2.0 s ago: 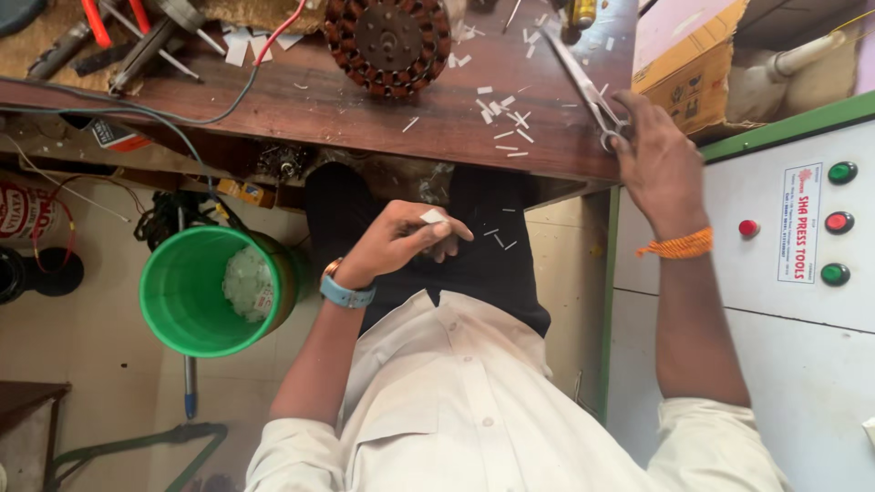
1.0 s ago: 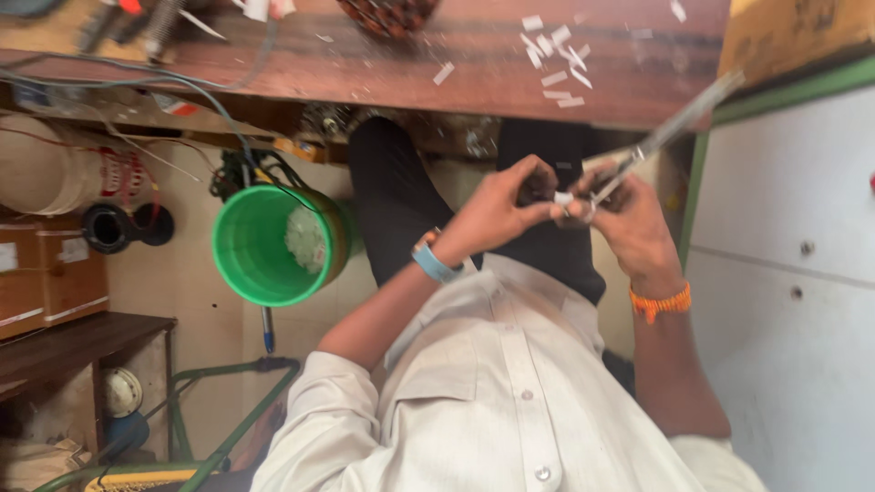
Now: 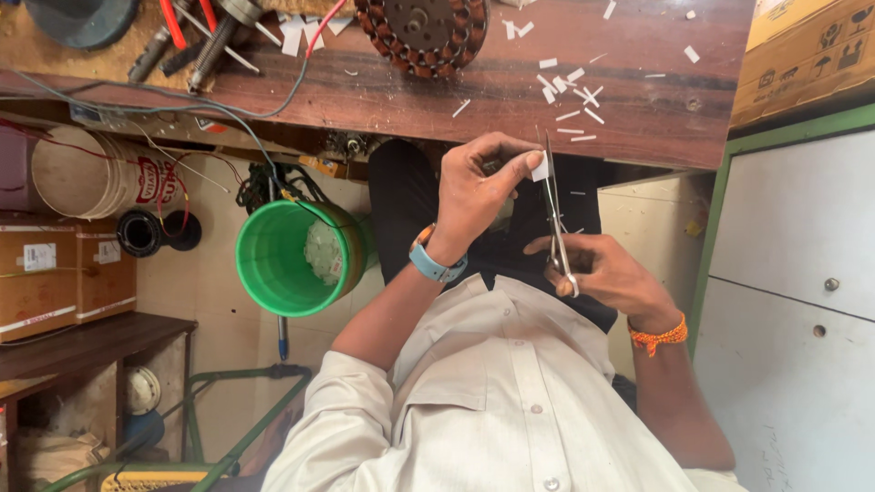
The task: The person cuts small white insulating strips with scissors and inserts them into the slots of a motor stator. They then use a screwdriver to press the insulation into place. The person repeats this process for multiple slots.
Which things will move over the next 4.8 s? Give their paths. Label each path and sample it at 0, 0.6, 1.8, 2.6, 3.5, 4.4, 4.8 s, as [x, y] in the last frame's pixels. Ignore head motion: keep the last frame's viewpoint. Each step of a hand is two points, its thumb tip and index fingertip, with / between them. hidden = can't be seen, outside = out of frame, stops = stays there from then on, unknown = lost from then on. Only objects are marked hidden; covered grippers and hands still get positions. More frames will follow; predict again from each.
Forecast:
steel scissors: [555, 216] [550, 221] [691, 172] [565, 202] [659, 180] [522, 221] [542, 217]
small white insulating paper piece: [540, 167] [535, 164] [523, 191] [556, 229] [542, 186] [504, 178] [490, 156]
left hand: [535, 157]/[536, 152] [529, 154]/[527, 153] [527, 184]/[535, 146] [552, 253]/[574, 199] [538, 199]/[540, 172] [497, 169]/[502, 167] [482, 148]/[486, 148]
right hand: [545, 290]/[530, 256] [551, 304]/[528, 263] [613, 234]/[601, 196] [564, 245]/[562, 224] [555, 196]/[582, 184] [524, 299]/[510, 259] [540, 287]/[535, 275]

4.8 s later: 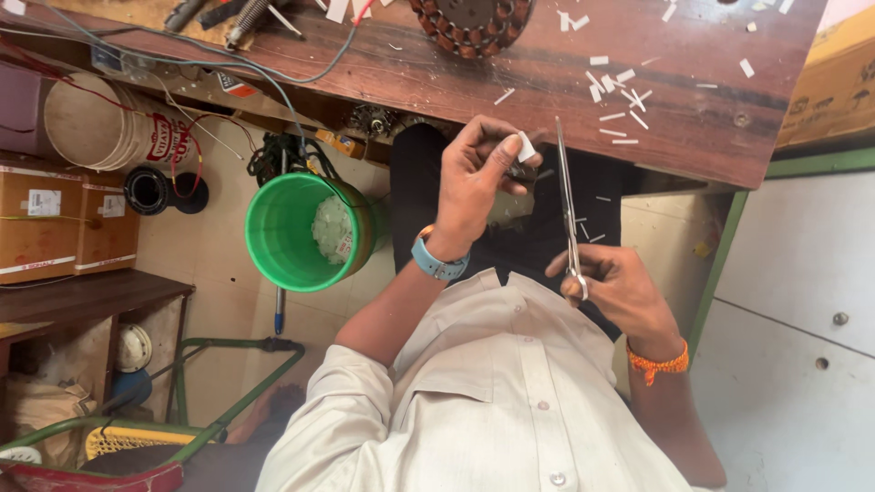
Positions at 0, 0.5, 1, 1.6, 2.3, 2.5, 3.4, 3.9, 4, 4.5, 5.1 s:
steel scissors: [569, 213] [557, 221] [555, 224] [587, 227] [571, 215] [560, 220] [693, 42] stops
small white insulating paper piece: [525, 146] [538, 152] [538, 158] [531, 147] [540, 159] [542, 166] [530, 161] [543, 175] [549, 173] [542, 156] [561, 147]
left hand: [519, 137]/[521, 138] [523, 151]/[529, 135] [528, 154]/[535, 145] [524, 143]/[529, 138] [526, 160]/[536, 147] [534, 160]/[541, 155] [520, 168]/[517, 165] [535, 176]/[539, 171] [541, 172]/[545, 169] [534, 162]/[529, 153] [557, 158]/[553, 139]
right hand: [555, 284]/[551, 272] [543, 297]/[534, 254] [546, 297]/[541, 274] [557, 279]/[557, 266] [548, 299]/[538, 245] [542, 300]/[536, 254] [579, 157]/[561, 118] [560, 176]/[556, 166] [564, 182]/[560, 170] [550, 156]/[550, 146] [574, 141]/[569, 135]

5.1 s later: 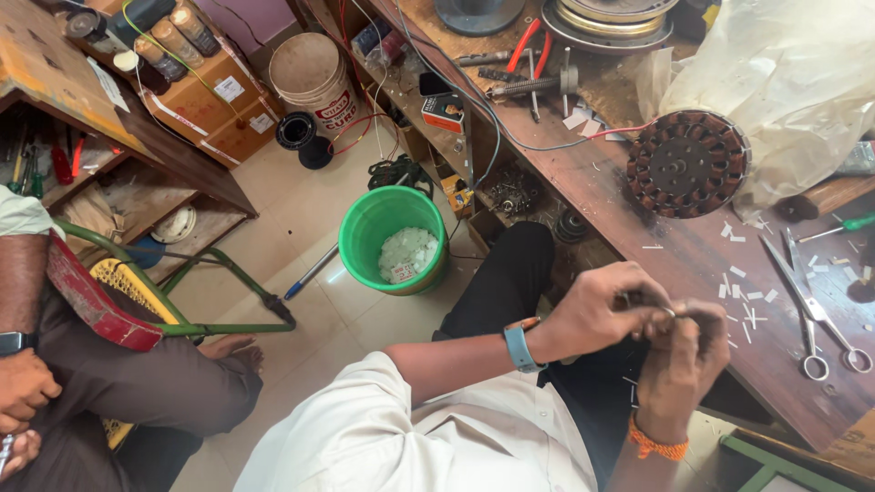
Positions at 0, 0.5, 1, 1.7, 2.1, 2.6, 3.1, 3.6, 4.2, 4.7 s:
small white insulating paper piece: [670, 313] [656, 322] [620, 334] hidden hidden [601, 350] [717, 365] [793, 414] [735, 315] [733, 311]
copper-wound motor stator: [686, 164] [686, 164] [686, 164] [686, 164] [686, 164] [686, 164] [691, 173] [722, 209] [747, 280] [746, 286]
left hand: [663, 319]/[667, 304] [642, 324]/[649, 308] [617, 323]/[618, 327] [599, 328]/[592, 321] [585, 314]/[583, 306] [594, 354]/[603, 336] [680, 180]/[704, 136] [704, 237]/[749, 190] [746, 302]/[835, 243] [719, 299]/[783, 260]
right hand: [684, 316]/[681, 309] [661, 321]/[662, 315] [624, 330]/[632, 330] [621, 325]/[621, 316] [602, 321]/[604, 314] [607, 353]/[609, 354] [719, 372]/[714, 369] [796, 415]/[795, 417] [749, 317]/[753, 321] [736, 307]/[750, 317]

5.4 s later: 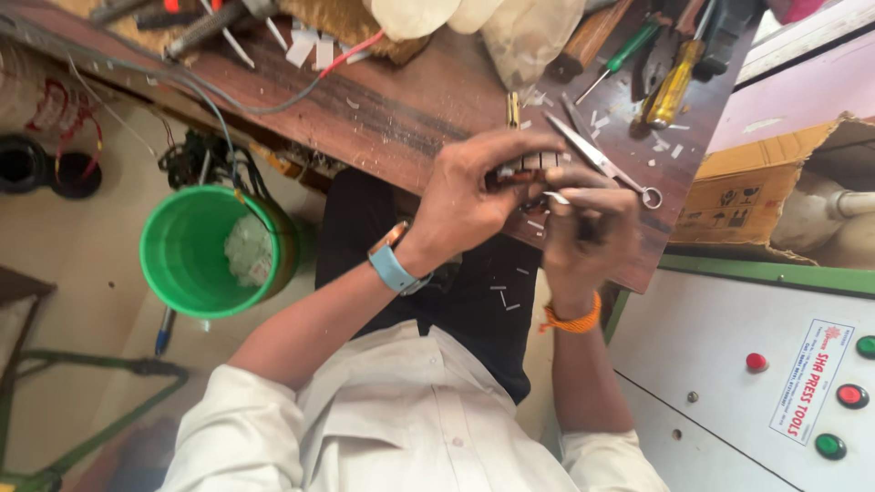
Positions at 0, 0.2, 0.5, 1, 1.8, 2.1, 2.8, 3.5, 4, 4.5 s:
small white insulating paper piece: [556, 197] [576, 178] [565, 187] [564, 181] [576, 192] [576, 180] [553, 208] [522, 249] [523, 259] hidden
copper-wound motor stator: [529, 169] [536, 173] [541, 178] [543, 176] [556, 183] [565, 173] [541, 193] [519, 233] [518, 242] [518, 246]
left hand: [533, 185]/[557, 143] [541, 190]/[566, 147] [548, 190]/[571, 150] [556, 202]/[575, 154] [561, 201]/[579, 162] [570, 194]/[593, 145] [536, 226]/[567, 177] [520, 259]/[516, 204] [522, 261]/[509, 223] [524, 264]/[520, 218]
right hand: [560, 191]/[576, 190] [586, 176]/[594, 178] [579, 188]/[576, 182] [576, 188]/[581, 179] [590, 206]/[591, 196] [602, 204]/[590, 180] [553, 205]/[571, 193] [520, 255]/[548, 213] [521, 252]/[543, 225] [526, 256]/[550, 219]

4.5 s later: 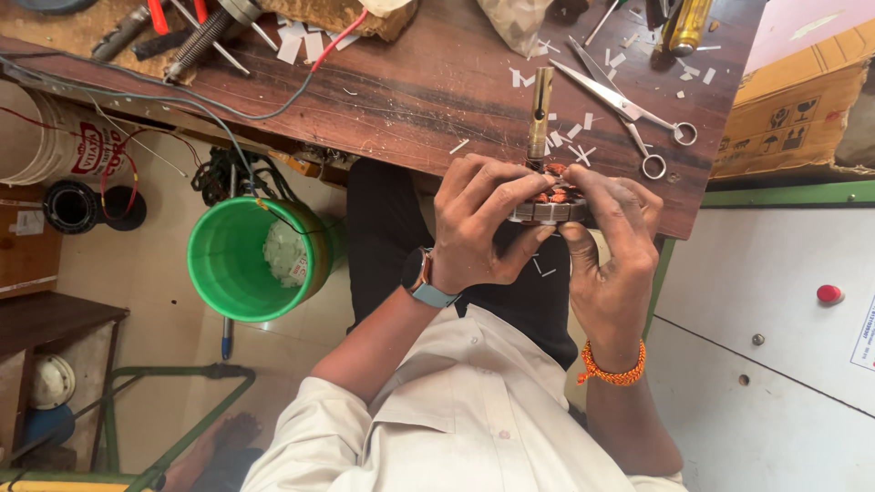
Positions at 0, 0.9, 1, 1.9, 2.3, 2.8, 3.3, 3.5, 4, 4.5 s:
copper-wound motor stator: [545, 206] [544, 197] [529, 199] [528, 124] [544, 140] [547, 139] [553, 135] stops
green-handled screwdriver: [604, 21] [604, 21] [604, 21] outside [668, 154] [644, 150] [625, 143] [643, 146] [672, 147] [660, 169]
left hand: [555, 223]/[543, 176] [551, 213]/[553, 167] [534, 220]/[525, 158] [524, 153]/[515, 93] [540, 164]/[548, 107] [547, 163]/[553, 108] [583, 155]/[574, 104] [576, 155]/[564, 102] [575, 150]/[572, 100] [558, 150]/[567, 100]
right hand: [555, 215]/[576, 172] [549, 212]/[569, 163] [538, 217]/[561, 168] outside [657, 160]/[668, 109] [630, 163]/[643, 124] [599, 150]/[646, 147] [623, 158]/[648, 135] [649, 153]/[674, 124] [627, 173]/[625, 130]

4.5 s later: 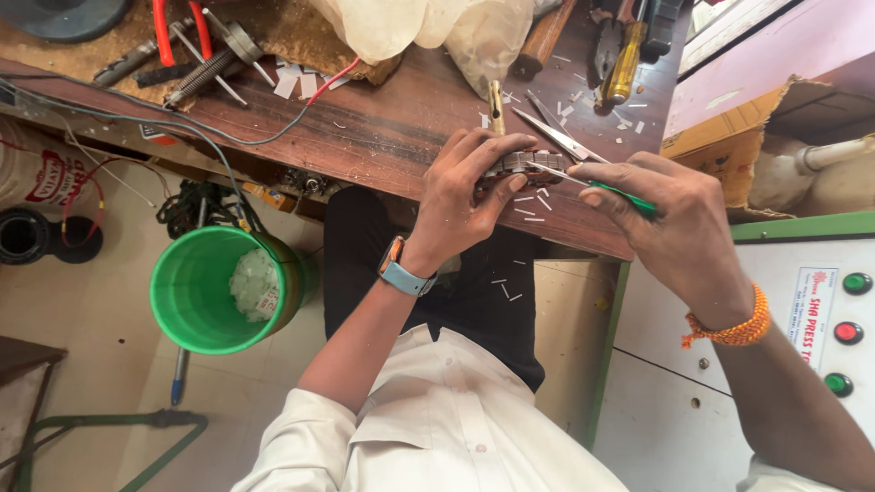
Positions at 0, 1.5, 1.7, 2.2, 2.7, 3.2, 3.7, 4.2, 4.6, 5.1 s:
copper-wound motor stator: [522, 165] [524, 173] [526, 177] [529, 163] [517, 170] [511, 178] [509, 180] [514, 171] [510, 167] [527, 170]
green-handled screwdriver: [604, 189] [612, 137] [577, 145] [585, 162] [590, 213] [595, 213] [593, 207] [572, 219] [594, 169] [622, 187]
left hand: [523, 180]/[529, 138] [524, 188]/[542, 143] [518, 191]/[535, 148] [513, 168]/[527, 135] [517, 186]/[519, 142] [497, 193]/[508, 149] [506, 197]/[520, 150] [512, 188]/[527, 143] [513, 178]/[524, 137] [531, 190]/[549, 145]
right hand: [580, 198]/[576, 164] [632, 131]/[600, 124] [574, 153]/[566, 135] [591, 164]/[566, 151] [577, 208]/[576, 194] [571, 208]/[572, 185] [572, 206]/[563, 185] [554, 212]/[556, 191] [580, 176]/[569, 161] [603, 187]/[599, 171]

